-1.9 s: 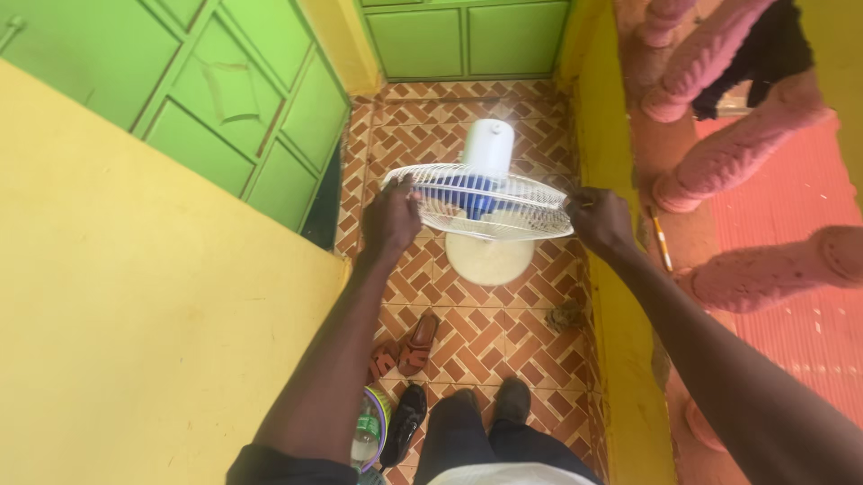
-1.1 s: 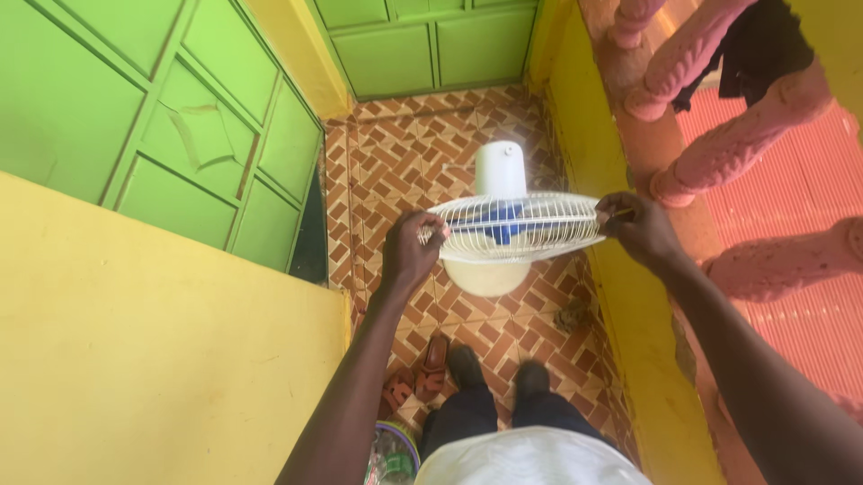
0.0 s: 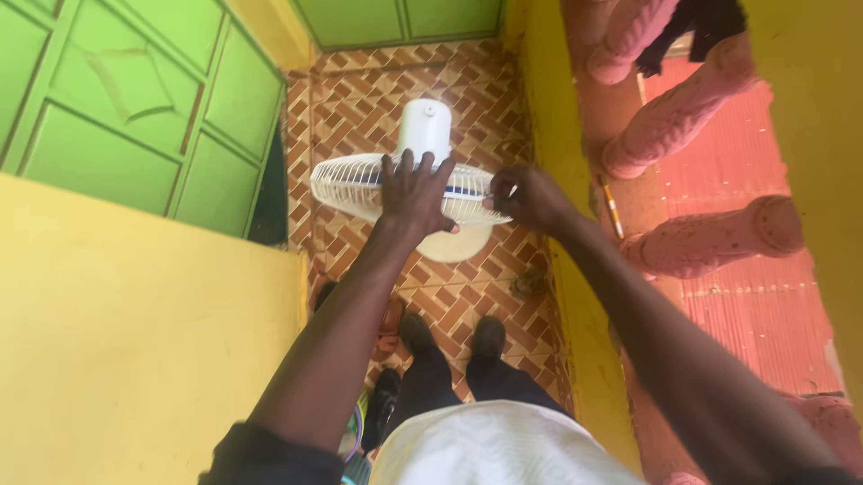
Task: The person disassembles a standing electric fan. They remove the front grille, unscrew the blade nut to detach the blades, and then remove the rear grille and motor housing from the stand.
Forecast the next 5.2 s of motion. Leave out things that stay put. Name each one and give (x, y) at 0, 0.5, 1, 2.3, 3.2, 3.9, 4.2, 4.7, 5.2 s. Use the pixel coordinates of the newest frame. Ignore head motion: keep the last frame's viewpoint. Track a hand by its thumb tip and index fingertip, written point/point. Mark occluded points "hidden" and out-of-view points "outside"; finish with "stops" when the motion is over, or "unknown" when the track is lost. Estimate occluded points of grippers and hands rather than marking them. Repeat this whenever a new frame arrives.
left hand: (454, 235)/(447, 164) (459, 236)/(446, 161) (453, 219)/(445, 159) (448, 223)/(438, 164) (381, 225)/(362, 162) (364, 216)/(344, 182) (341, 203)/(336, 199) (341, 201)/(337, 191) (350, 195)/(334, 215)
right hand: (487, 206)/(498, 196) (502, 186)/(513, 180) (494, 181)/(503, 176) (487, 182)/(498, 184) (491, 180)/(494, 175) (407, 220)/(389, 155) stops

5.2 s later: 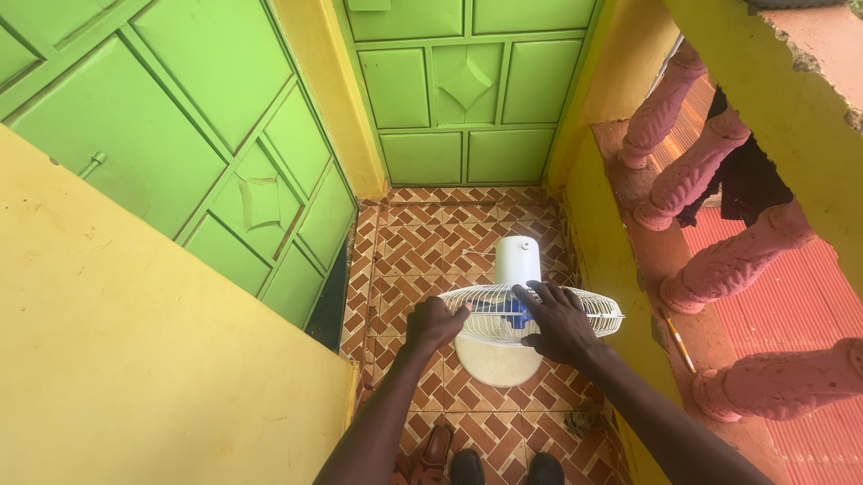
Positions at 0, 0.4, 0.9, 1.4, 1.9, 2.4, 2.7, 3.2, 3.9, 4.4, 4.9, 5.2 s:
left hand: (469, 310)/(447, 327) (466, 306)/(452, 314) (469, 304)/(457, 318) (471, 305)/(456, 316) (471, 313)/(456, 319) (462, 316)/(452, 321) (448, 305)/(445, 320) (492, 346)/(486, 283) (489, 333)/(495, 282) (521, 345)/(501, 289) (507, 343)/(503, 289) (514, 333)/(514, 281)
right hand: (525, 344)/(515, 283) (523, 344)/(514, 284) (522, 345)/(514, 286) (523, 348)/(515, 288) (527, 348)/(517, 288) (528, 347)/(518, 287) (527, 344)/(520, 285) (524, 344)/(519, 284) (536, 320)/(552, 273) (658, 310)/(646, 305) (646, 334)/(632, 332) (629, 321)/(619, 320)

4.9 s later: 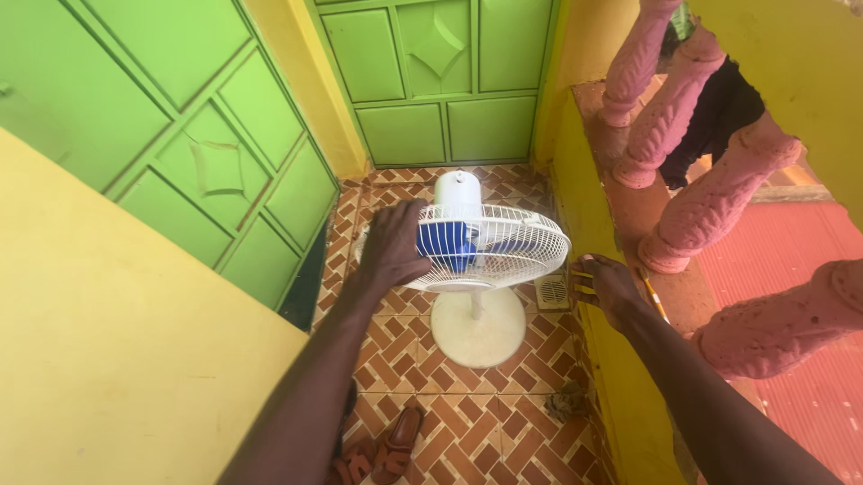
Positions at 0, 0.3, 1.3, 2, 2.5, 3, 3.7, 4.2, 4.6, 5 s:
left hand: (426, 261)/(420, 204) (429, 248)/(427, 191) (417, 203)/(407, 151) (411, 228)/(405, 176) (410, 228)/(409, 174) (409, 226)/(407, 180) (414, 222)/(400, 168) (421, 221)/(411, 167) (428, 217)/(409, 157) (354, 222)/(336, 203)
right hand: (587, 258)/(577, 260) (576, 251)/(568, 253) (568, 218)/(559, 220) (573, 226)/(568, 233) (568, 231)/(558, 238) (569, 226)/(568, 234) (512, 259)/(536, 243) (450, 234)/(474, 180) (460, 227)/(470, 157) (464, 218)/(483, 156)

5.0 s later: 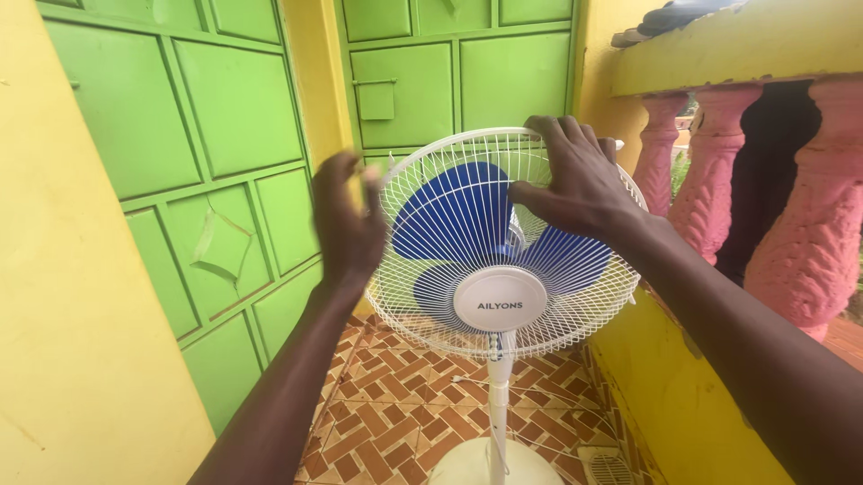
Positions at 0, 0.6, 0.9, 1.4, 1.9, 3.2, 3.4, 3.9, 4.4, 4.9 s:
left hand: (374, 177)/(357, 164) (361, 284)/(374, 291) (359, 280)/(375, 292) (369, 295)/(370, 301) (369, 294)/(370, 300) (370, 289)/(379, 300) stops
right hand: (510, 197)/(535, 123) (512, 190)/(534, 117) (516, 186)/(540, 112) (519, 188)/(539, 118) (518, 191)/(540, 124) (531, 185)/(552, 120) (532, 185)/(551, 120) (531, 186)/(552, 121) (534, 186)/(555, 121) (537, 185)/(567, 121)

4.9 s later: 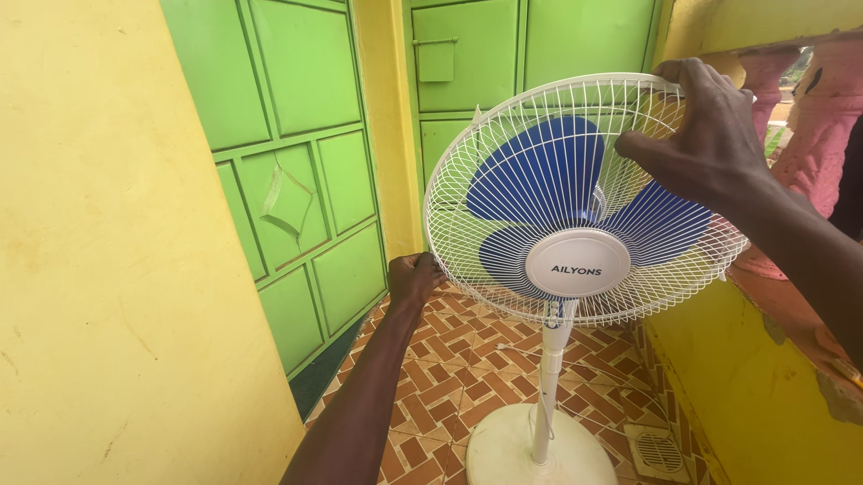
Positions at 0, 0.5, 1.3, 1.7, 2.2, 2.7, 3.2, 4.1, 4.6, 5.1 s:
white wire front fan grille: (587, 221) (587, 221) (587, 221) (587, 221) (587, 221) (587, 221) (587, 221) (587, 221) (587, 221) (598, 305)
left hand: (430, 252)/(442, 262) (428, 251)/(437, 259) (431, 251)/(441, 266) (429, 253)/(441, 267) (432, 253)/(443, 265) (429, 227)/(457, 248) (423, 239)/(440, 252) (414, 237)/(438, 269) (387, 243)/(425, 267) (407, 295)/(442, 279)
right hand: (628, 145)/(669, 74) (636, 145)/(678, 74) (636, 148)/(678, 83) (634, 149)/(678, 80) (636, 149)/(676, 80) (628, 152)/(672, 76) (623, 162)/(673, 81) (652, 177)/(713, 102) (654, 188)/(719, 104) (754, 285)/(779, 230)

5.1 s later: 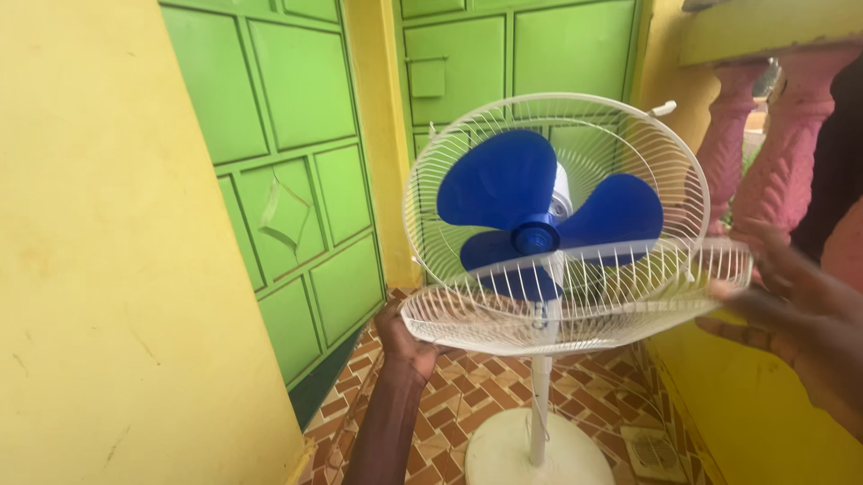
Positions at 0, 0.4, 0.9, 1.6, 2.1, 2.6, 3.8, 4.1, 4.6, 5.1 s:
white wire front fan grille: (573, 303) (593, 409) (585, 469) outside outside outside (541, 313) stops
left hand: (401, 303)/(434, 288) (418, 376)/(433, 344) (440, 415)/(443, 386) (461, 483)/(444, 471) outside outside (534, 134)/(510, 184) (509, 146)/(441, 168) (527, 175)/(487, 193) (560, 223)/(546, 206)
right hand: (718, 283)/(743, 233) (770, 380)/(760, 351) (718, 437)/(729, 458) outside outside outside (672, 130)/(643, 155) (657, 140)/(642, 187) (637, 160)/(629, 204) (667, 171)/(649, 232)

